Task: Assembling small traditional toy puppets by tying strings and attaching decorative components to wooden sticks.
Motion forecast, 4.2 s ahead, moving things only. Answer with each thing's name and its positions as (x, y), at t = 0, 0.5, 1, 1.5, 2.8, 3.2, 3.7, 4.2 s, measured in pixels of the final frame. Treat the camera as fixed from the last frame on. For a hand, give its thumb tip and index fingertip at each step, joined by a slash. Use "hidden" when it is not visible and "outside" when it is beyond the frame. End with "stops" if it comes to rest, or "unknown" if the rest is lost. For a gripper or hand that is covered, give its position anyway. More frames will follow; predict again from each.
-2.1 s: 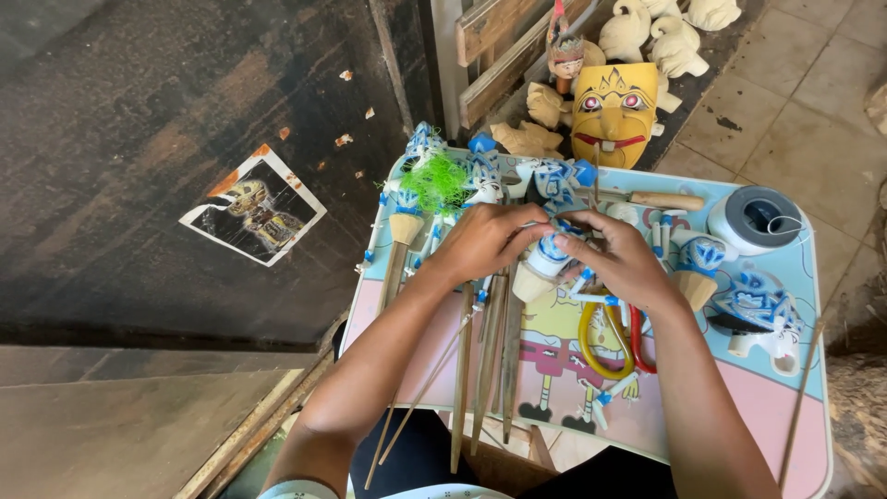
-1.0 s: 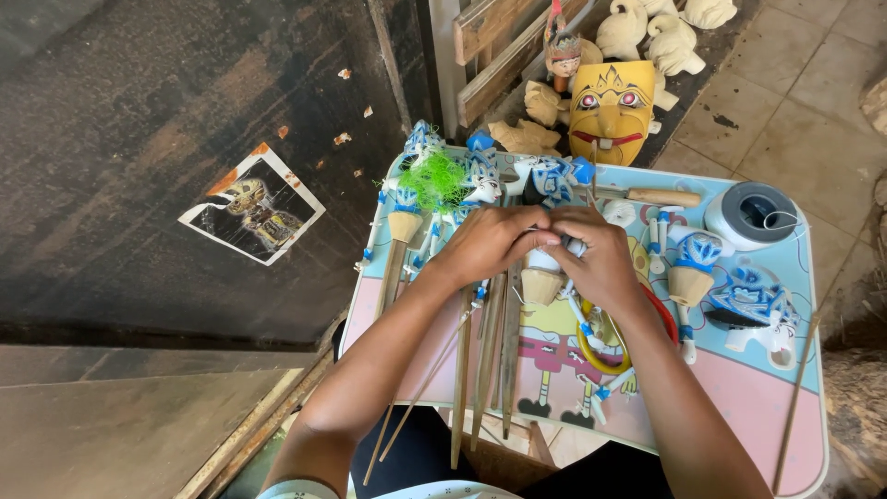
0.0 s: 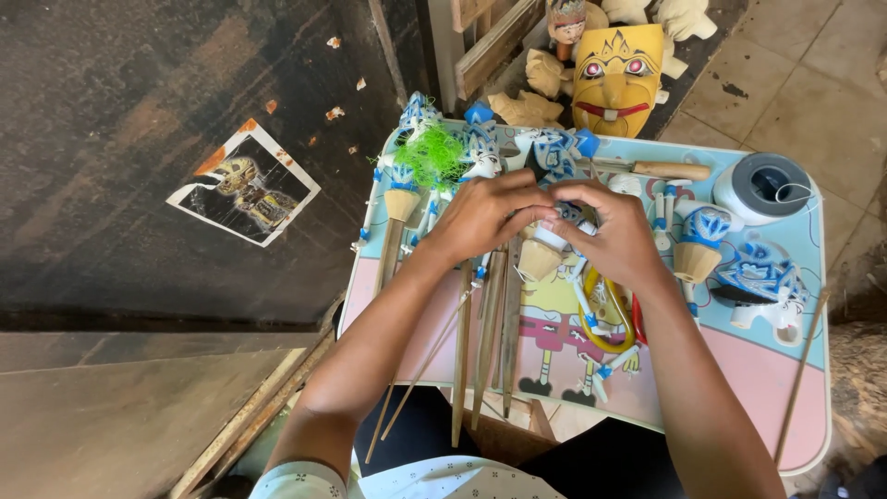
short white string: (557, 207) (557, 189) (533, 183) hidden hidden (608, 201) (648, 204) (626, 192)
left hand: (553, 210)/(553, 212) (541, 190)/(537, 189) (528, 170)/(525, 171) (546, 187)/(539, 189) (555, 213)/(546, 219) (552, 205)/(545, 207) (546, 189)/(555, 195) (549, 199)/(558, 200)
right hand: (551, 213)/(546, 197) (568, 198)/(567, 189) (592, 189)/(586, 180) (606, 185)/(597, 174) (619, 204)/(601, 186) (607, 211)/(608, 195) (607, 211)/(608, 188) (618, 200)/(613, 176)

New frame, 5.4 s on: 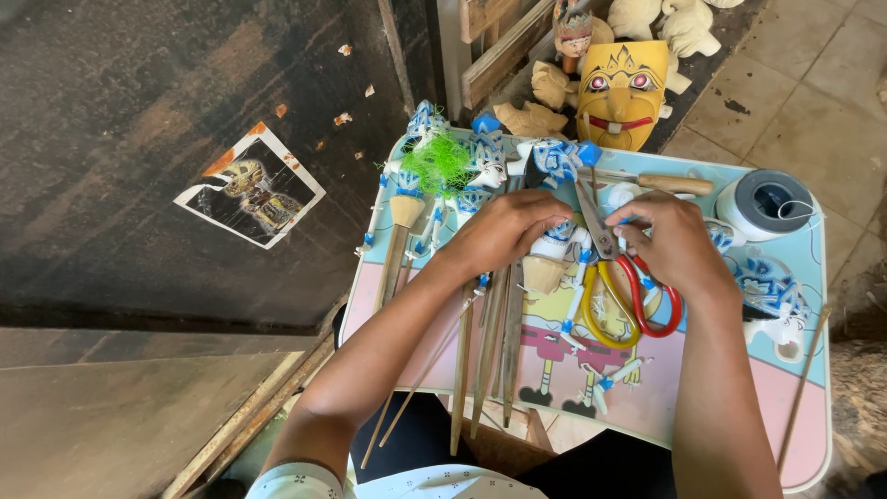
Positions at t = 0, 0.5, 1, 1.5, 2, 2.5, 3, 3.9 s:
white jointed puppet arm with blue bands: hidden (628, 233) (622, 214) (625, 196) (582, 200) (586, 202) (582, 205) (570, 209)
short white string: hidden hidden hidden hidden (565, 213) (565, 205) (558, 198) (547, 185)
left hand: (562, 222)/(572, 216) (562, 223)/(572, 215) (561, 223)/(571, 216) (558, 204)/(576, 187) (560, 207)/(563, 189) (558, 201)/(560, 176) (575, 207)/(567, 186) (550, 179)/(550, 169)
right hand: (624, 228)/(605, 224) (633, 249)/(611, 230) (620, 257)/(606, 209) (626, 187)/(627, 190) (558, 222)/(566, 200) (566, 208)/(570, 204) (565, 200)/(565, 204) (553, 212)/(553, 213)

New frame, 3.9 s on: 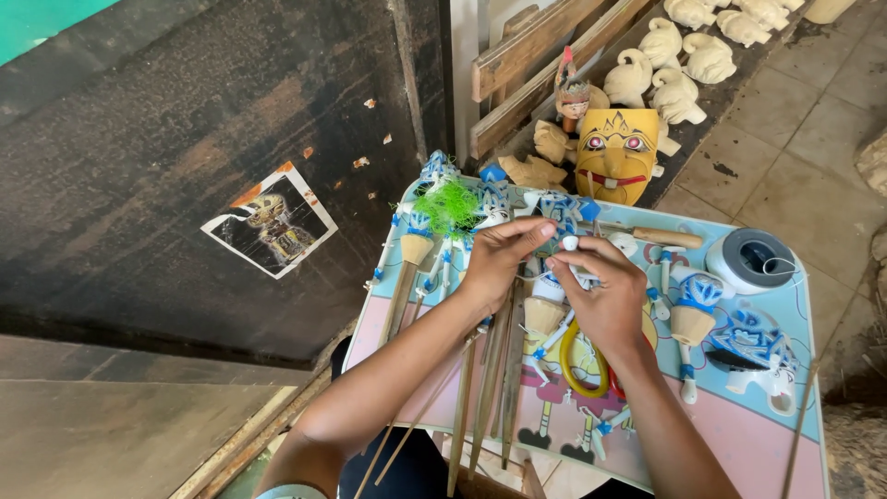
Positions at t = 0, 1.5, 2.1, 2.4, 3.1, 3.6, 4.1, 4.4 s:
white jointed puppet arm with blue bands: (572, 255) (590, 247) (582, 253) (591, 247) (596, 240) (592, 241) stops
short white string: (552, 233) (568, 249) hidden hidden hidden hidden hidden hidden
left hand: (554, 227)/(554, 218) (576, 260)/(575, 252) (573, 274)/(573, 263) (575, 280)/(576, 265) (567, 307)/(571, 300) (579, 268)/(580, 245) (571, 250)/(572, 240) (570, 250)/(571, 240)
right hand: (557, 258)/(557, 258) (573, 253)/(571, 246) (571, 256)/(566, 254) (575, 250)/(574, 248) (588, 242)/(584, 241) (582, 245)/(580, 242) (577, 248)/(574, 245) (575, 249)/(575, 244)

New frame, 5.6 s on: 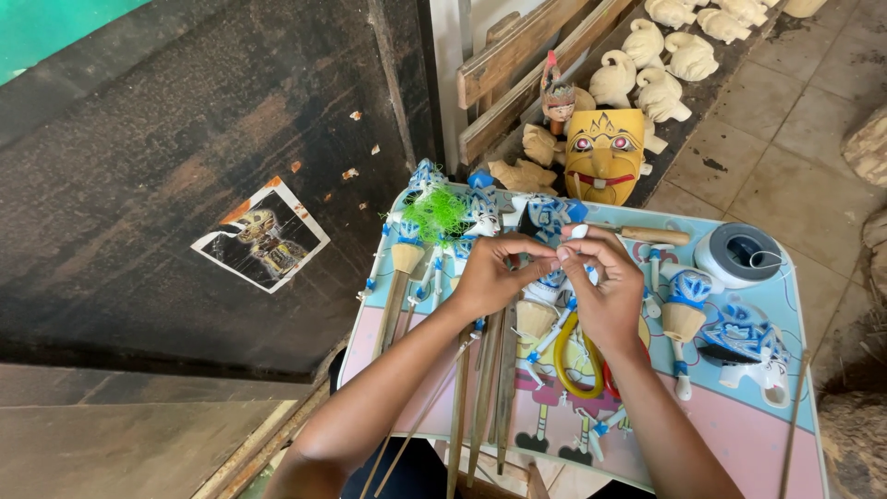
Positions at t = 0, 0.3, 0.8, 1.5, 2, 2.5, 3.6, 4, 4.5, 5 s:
white jointed puppet arm with blue bands: (577, 244) (573, 244) (562, 246) (547, 250) (515, 250) (519, 260) (532, 243) (542, 252) (546, 259) (531, 247)
short white string: hidden hidden hidden hidden (551, 252) hidden (569, 253) (573, 250) (578, 246) (583, 242)
left hand: (564, 262)/(566, 251) (568, 267)/(569, 250) (560, 255)/(558, 232) (559, 262)/(558, 236) (547, 260)/(552, 243) (555, 271)/(563, 253) (542, 246)/(545, 228) (552, 263)/(551, 242) (559, 270)/(559, 249) (547, 251)/(545, 223)
right hand: (562, 249)/(561, 245) (560, 249)/(556, 246) (565, 248)/(557, 250) (567, 247)/(559, 249) (557, 260)/(550, 259) (559, 263)/(550, 264) (575, 246)/(571, 246) (577, 246)/(574, 248) (576, 248)/(574, 246) (583, 247)/(581, 241)

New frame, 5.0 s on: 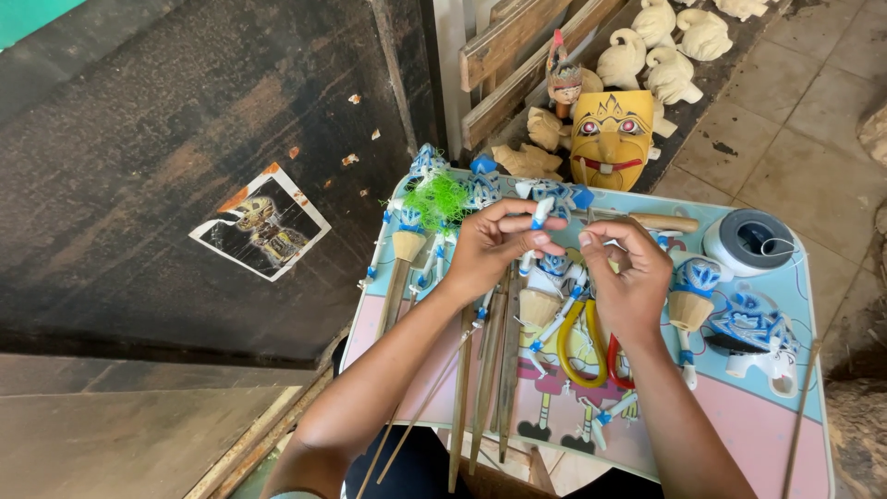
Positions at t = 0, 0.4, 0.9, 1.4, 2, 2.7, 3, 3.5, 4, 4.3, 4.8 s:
white jointed puppet arm with blue bands: (534, 236) (524, 232) (519, 228) (518, 222) (518, 221) (518, 225) (520, 224) (522, 226) (530, 233) stops
left hand: (550, 240)/(549, 210) (536, 225)/(538, 202) (531, 219)/(533, 199) (527, 212)/(534, 194) (524, 207)/(538, 196) (531, 214)/(537, 199) (531, 211)/(540, 201) (527, 206)/(543, 198) (529, 211)/(549, 201) (524, 210)/(548, 198) (517, 210)/(546, 199)
right hand: (588, 235)/(586, 229) (579, 240)/(577, 236) (577, 240)/(576, 236) (588, 234)/(585, 231) (589, 233)/(586, 230) (587, 235)/(585, 231) (585, 234)/(584, 231) (579, 238)/(577, 235) (536, 270)/(530, 266) stops

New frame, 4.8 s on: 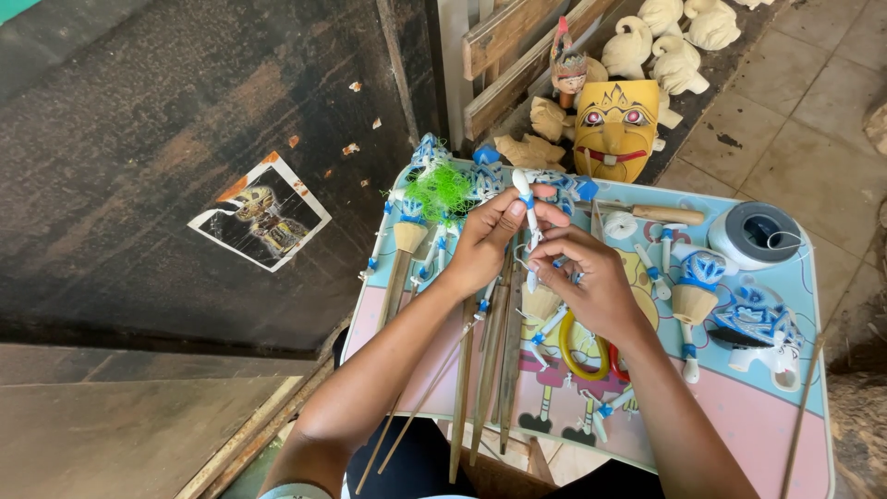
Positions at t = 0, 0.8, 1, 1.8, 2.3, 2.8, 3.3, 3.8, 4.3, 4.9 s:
white jointed puppet arm with blue bands: (534, 229) (524, 226) (522, 223) (552, 238) (555, 240) stops
left hand: (520, 200)/(551, 189) (535, 205)/(538, 189) (538, 210)/(531, 190) (565, 250)/(562, 224) (567, 256)/(567, 232) stops
right hand: (536, 263)/(531, 256) (532, 266)/(525, 260) (530, 267)/(524, 263) (592, 232)/(587, 227) (584, 234)/(580, 228) (583, 231)/(581, 228) (585, 231)/(583, 228) (586, 229)/(584, 228) (584, 229)/(584, 221) (582, 231)/(591, 221)

